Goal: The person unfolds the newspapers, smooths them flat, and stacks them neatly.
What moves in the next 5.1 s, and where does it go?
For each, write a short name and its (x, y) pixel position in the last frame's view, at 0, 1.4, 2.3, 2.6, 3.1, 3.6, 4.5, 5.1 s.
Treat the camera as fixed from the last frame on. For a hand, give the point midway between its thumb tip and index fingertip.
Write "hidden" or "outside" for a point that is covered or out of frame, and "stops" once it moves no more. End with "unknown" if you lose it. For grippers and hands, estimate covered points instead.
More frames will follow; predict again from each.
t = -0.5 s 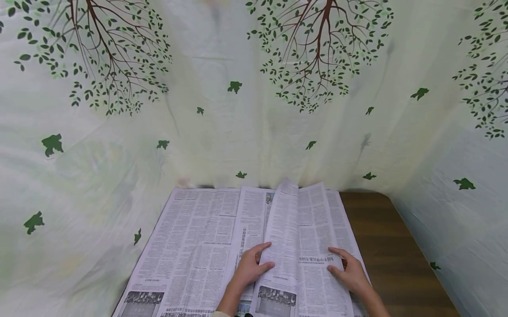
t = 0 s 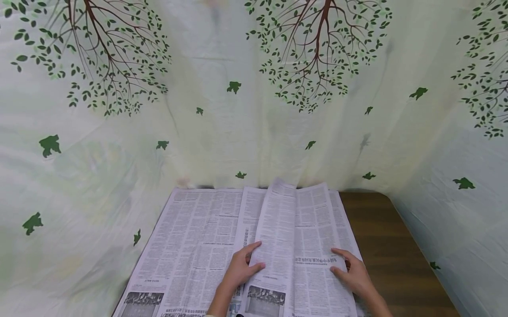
printed newspaper sheet: (291, 255) (283, 254) (274, 254) (269, 253) (262, 253) (258, 253) stops
left hand: (256, 253) (232, 252) (218, 252) (212, 252) (198, 252) (185, 252) (160, 259) (154, 263)
right hand: (324, 258) (328, 257) (331, 258) (333, 259) (337, 260) (341, 259) (345, 260) (349, 259)

